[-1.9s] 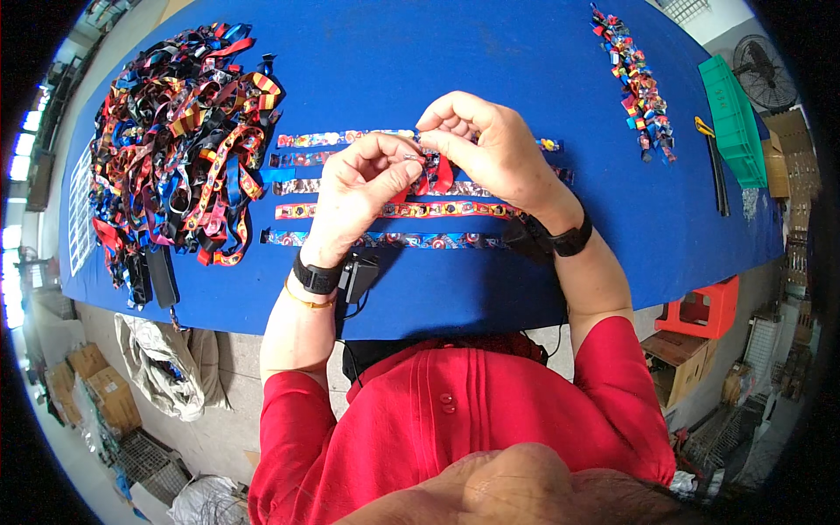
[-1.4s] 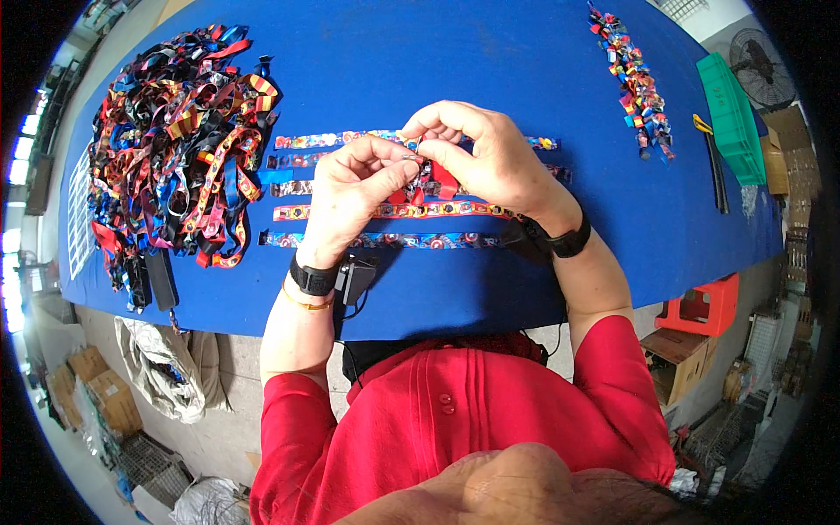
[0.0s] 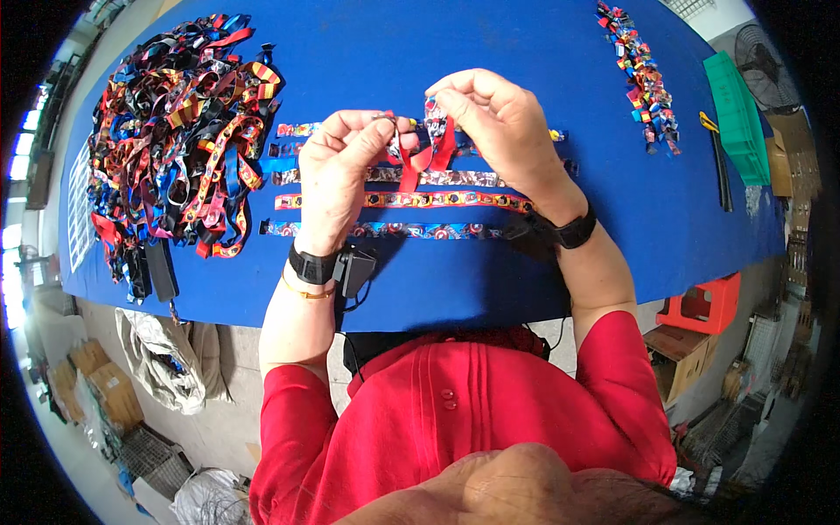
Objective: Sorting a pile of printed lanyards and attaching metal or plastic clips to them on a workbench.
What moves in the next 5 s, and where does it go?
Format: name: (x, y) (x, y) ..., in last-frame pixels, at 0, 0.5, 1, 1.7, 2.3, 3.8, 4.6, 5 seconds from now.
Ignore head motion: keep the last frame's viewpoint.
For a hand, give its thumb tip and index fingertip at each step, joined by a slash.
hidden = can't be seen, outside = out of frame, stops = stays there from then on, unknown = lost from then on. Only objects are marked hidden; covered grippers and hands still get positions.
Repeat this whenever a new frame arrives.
red lanyard with black-and-white print: (420, 155) (417, 151) (415, 154) (417, 155) (418, 157) (441, 145) (431, 157) (428, 166)
left hand: (384, 125)/(388, 118) (383, 121)/(387, 115) (390, 133)/(391, 125) (393, 129)/(391, 129) (399, 137)/(390, 134) (453, 211)/(462, 201) (414, 142)/(418, 131) (412, 142)/(413, 143)
right hand: (444, 97)/(436, 96) (431, 106)/(424, 106) (420, 116)/(416, 116) (417, 117)/(415, 116) (417, 120)/(420, 118) (457, 80)/(450, 86) (433, 114)/(429, 120) (423, 125)/(419, 130)

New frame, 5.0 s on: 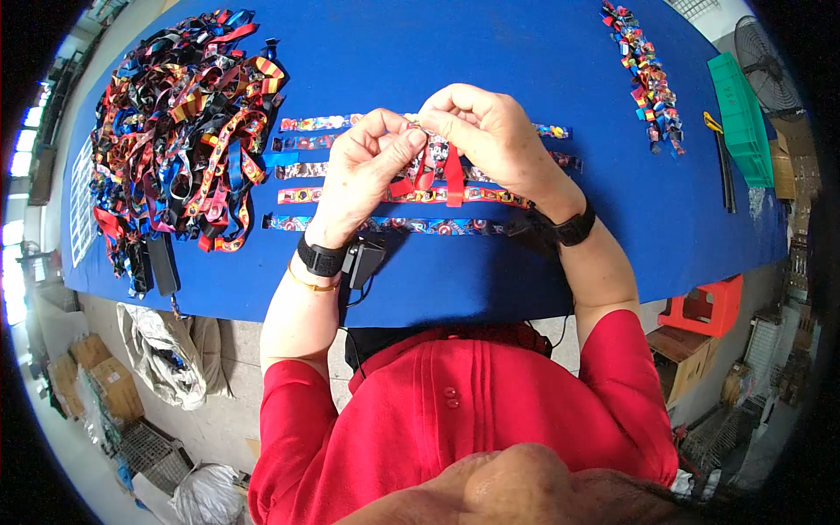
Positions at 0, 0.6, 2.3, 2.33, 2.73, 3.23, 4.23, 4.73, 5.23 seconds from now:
red lanyard with black-and-white print: (432, 161) (429, 164) (424, 165) (424, 165) (426, 161) (428, 158) (428, 152) (437, 144) (442, 140)
left hand: (416, 137)/(416, 138) (413, 134)/(411, 144) (402, 128)/(403, 142) (403, 129)/(404, 143) (403, 123)/(411, 138) (412, 134)/(413, 139) (412, 131)/(411, 141) (421, 133)/(429, 139) (457, 201)/(466, 175)
right hand: (427, 121)/(423, 126) (426, 121)/(420, 124) (423, 138)/(412, 123) (423, 137)/(413, 123) (426, 127)/(423, 120) (428, 120)/(425, 115) (427, 116)/(419, 102) (442, 99)/(435, 96) (453, 85)/(447, 82)

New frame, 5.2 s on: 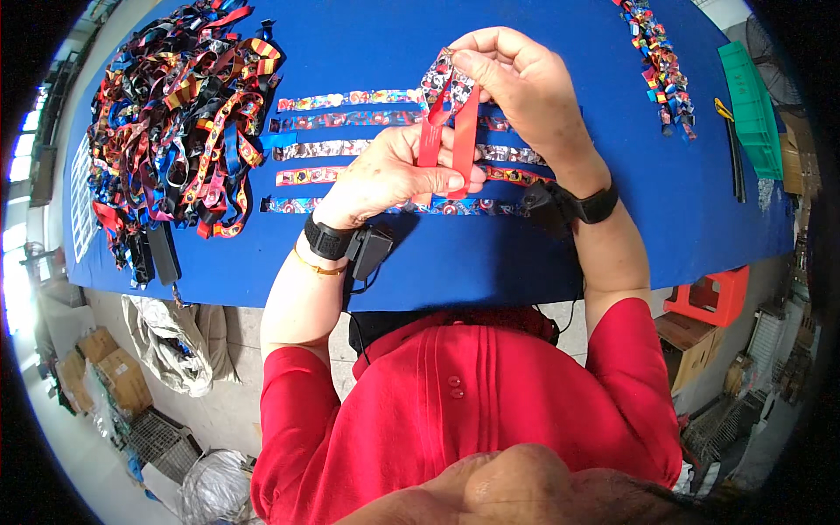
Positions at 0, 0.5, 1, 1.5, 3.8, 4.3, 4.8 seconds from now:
red lanyard with black-and-white print: (448, 115) (446, 120) (435, 131) (434, 129) (429, 123) (431, 125) (432, 130)
left hand: (464, 180)/(473, 153) (427, 110)/(441, 114) (417, 109)/(425, 114) (409, 113)/(418, 113) (414, 117)/(420, 112) (411, 119)/(419, 117) (419, 120)/(427, 118)
right hand: (458, 59)/(452, 56) (447, 83)/(439, 83) (436, 94)/(429, 88) (438, 90)/(431, 76) (435, 92)/(426, 81) (439, 88)/(425, 78) (434, 99)/(419, 96)

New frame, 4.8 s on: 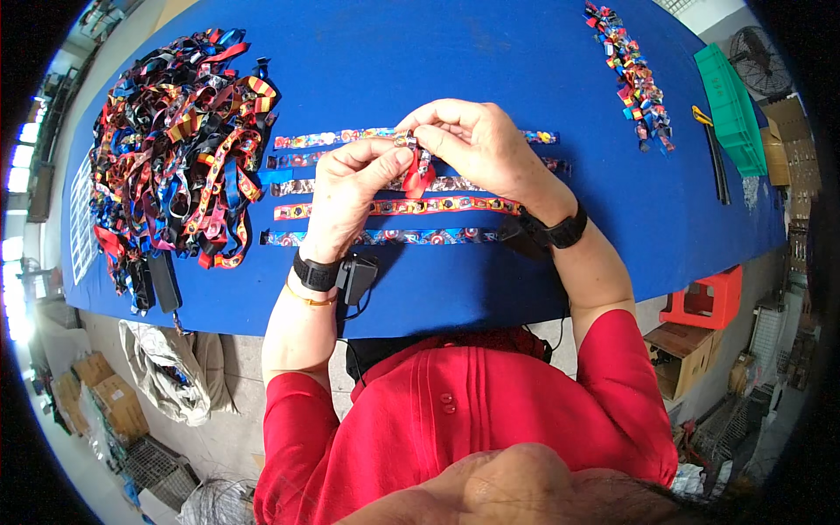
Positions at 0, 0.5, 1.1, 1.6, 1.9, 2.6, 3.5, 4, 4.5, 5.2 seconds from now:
red lanyard with black-and-white print: (417, 165) (421, 170) (407, 150) (401, 148) (400, 152) (418, 171) (408, 157) stops
left hand: (405, 157)/(412, 154) (414, 165)/(418, 164) (371, 134)/(379, 132) (368, 133)/(376, 126) (381, 135)/(373, 113) (404, 152)/(413, 140) (390, 142)/(395, 137) (396, 147)/(394, 132) (403, 152)/(397, 134) (396, 148)/(388, 137)
right hand: (418, 137)/(404, 134) (418, 130)/(411, 136) (433, 111)/(432, 117) (441, 100)/(439, 105) (429, 120)/(429, 124) (417, 136)/(410, 132) (417, 142)/(413, 136) (421, 135)/(416, 137) stops

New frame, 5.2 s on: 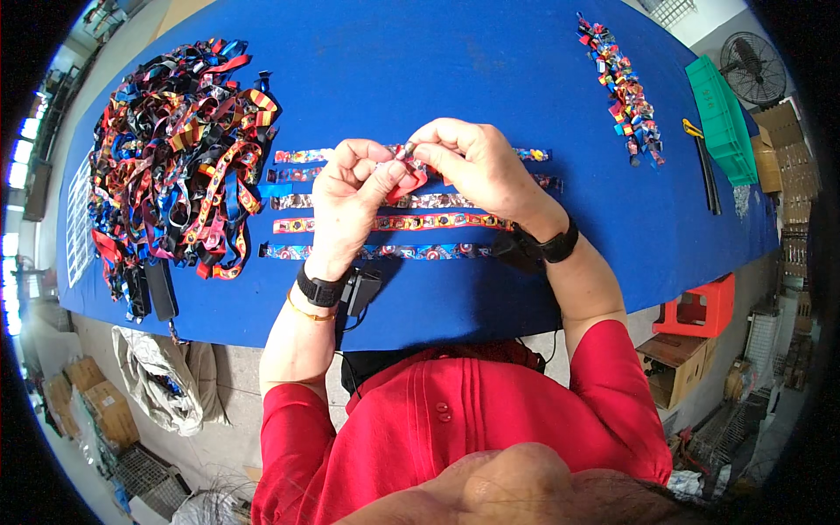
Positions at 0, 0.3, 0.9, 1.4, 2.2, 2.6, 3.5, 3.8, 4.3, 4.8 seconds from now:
red lanyard with black-and-white print: (407, 172) (409, 168) (422, 175) (411, 160) (399, 170) (404, 179) (398, 189) (395, 182) (402, 171) (412, 179)
left hand: (394, 165)/(387, 155) (386, 164)/(378, 152) (411, 179)/(407, 170) (390, 166)/(395, 154) (396, 176)/(396, 163) (397, 180)/(396, 174) (381, 168)/(378, 172) (377, 170)/(373, 171) (394, 184)/(373, 181) (399, 197)/(376, 187)
right hand: (421, 151)/(413, 151) (427, 142)/(414, 145) (424, 154)/(416, 158) (427, 138)/(417, 142) (412, 166)/(407, 146) (399, 160)/(401, 161) (407, 182)/(414, 177) (414, 187)/(415, 183) (413, 194)/(402, 166) (424, 198)/(399, 167)

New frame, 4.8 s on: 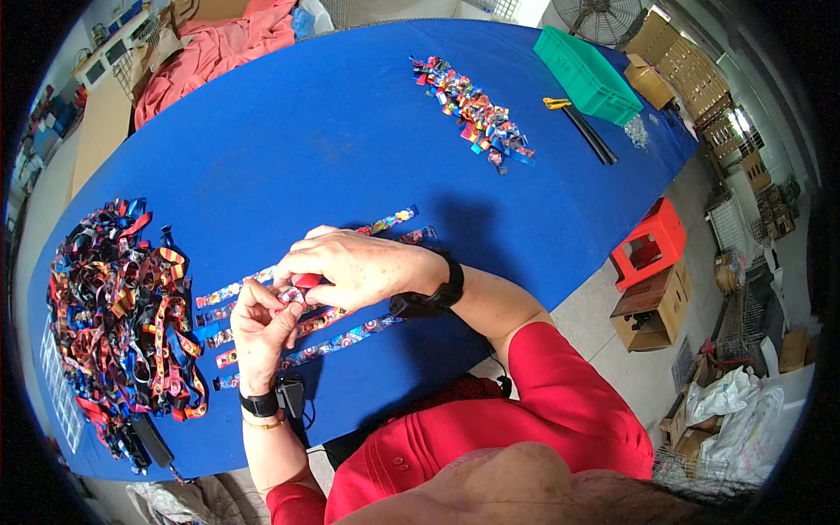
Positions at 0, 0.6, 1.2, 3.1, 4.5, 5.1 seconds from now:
red lanyard with black-and-white print: (298, 289) (284, 283) (278, 288) (292, 285) stops
left hand: (295, 306)/(274, 306) (282, 304)/(261, 306) (277, 306)/(254, 309) (295, 293)/(270, 297) (293, 307)/(272, 310) (298, 301)/(276, 305)
right hand: (311, 301)/(282, 284) (388, 437)/(364, 446) (410, 442)/(354, 461) (418, 430)/(342, 438) (484, 408)/(466, 461) (320, 299)/(300, 288)

